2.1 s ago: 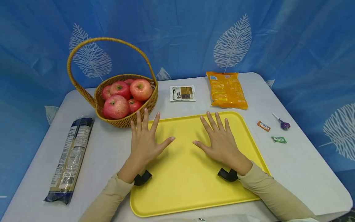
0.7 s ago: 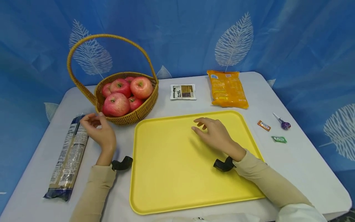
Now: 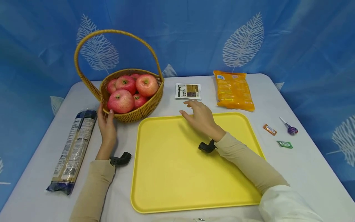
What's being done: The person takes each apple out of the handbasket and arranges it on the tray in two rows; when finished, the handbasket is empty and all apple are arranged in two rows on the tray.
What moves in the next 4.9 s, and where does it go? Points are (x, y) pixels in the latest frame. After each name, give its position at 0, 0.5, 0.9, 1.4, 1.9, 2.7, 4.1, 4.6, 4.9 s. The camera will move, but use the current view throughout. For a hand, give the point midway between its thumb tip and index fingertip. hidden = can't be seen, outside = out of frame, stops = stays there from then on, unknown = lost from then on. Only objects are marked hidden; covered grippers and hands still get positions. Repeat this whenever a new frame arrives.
orange-red apple: (147, 85) (147, 85) (147, 85) (147, 85) (146, 85) (146, 85) (144, 88) (145, 94) (145, 104)
right hand: (183, 107) (164, 93) (154, 87) (148, 82) (144, 82) (146, 83) (137, 87) (138, 94) (138, 104)

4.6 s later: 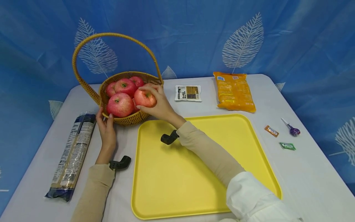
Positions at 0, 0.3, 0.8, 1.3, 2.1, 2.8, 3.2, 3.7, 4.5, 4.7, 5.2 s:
orange-red apple: (145, 98) (145, 108) (144, 126) (146, 131) stops
right hand: (139, 98) (138, 108) (138, 130) (140, 135) (142, 131) (145, 118) (138, 111) (125, 103) (119, 97) (119, 97) (116, 99)

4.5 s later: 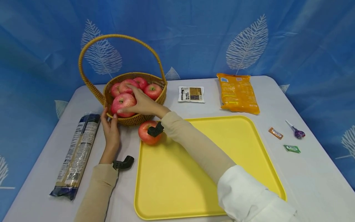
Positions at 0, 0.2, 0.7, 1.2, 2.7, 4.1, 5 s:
pinkish-red apple: (124, 105) (124, 106) (125, 106) (126, 107) (143, 106) (180, 132) (183, 130)
right hand: (123, 96) (123, 96) (121, 99) (120, 102) (142, 102) (178, 130) (181, 128)

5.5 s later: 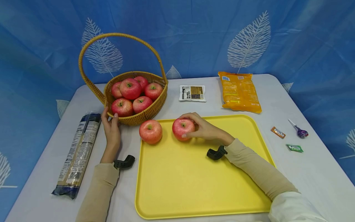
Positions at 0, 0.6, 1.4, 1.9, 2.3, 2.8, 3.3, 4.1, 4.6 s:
right hand: (182, 127) (183, 121) (179, 103) (164, 96) (149, 93) (136, 90) (129, 82) (126, 84) (130, 81)

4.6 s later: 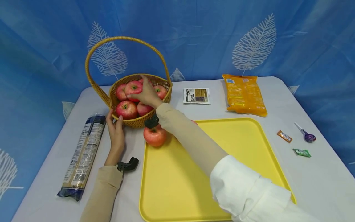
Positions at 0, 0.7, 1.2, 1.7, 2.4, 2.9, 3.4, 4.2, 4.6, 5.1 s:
red apple: (135, 91) (136, 90) (136, 91) (137, 92) (139, 93) (144, 97) (161, 100) (208, 112) (216, 127) (221, 132)
right hand: (135, 83) (131, 83) (130, 83) (130, 85) (134, 87) (140, 91) (157, 95) (204, 109) (213, 125) (217, 131)

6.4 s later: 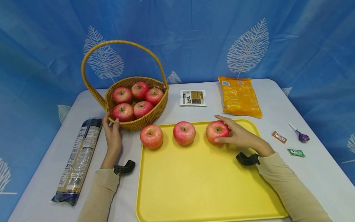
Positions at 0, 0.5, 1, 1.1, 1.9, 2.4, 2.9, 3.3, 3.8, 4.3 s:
right hand: (217, 127) (222, 118) (216, 116) (211, 116) (156, 118) (141, 107) (137, 101) (140, 102) (139, 106) (139, 107)

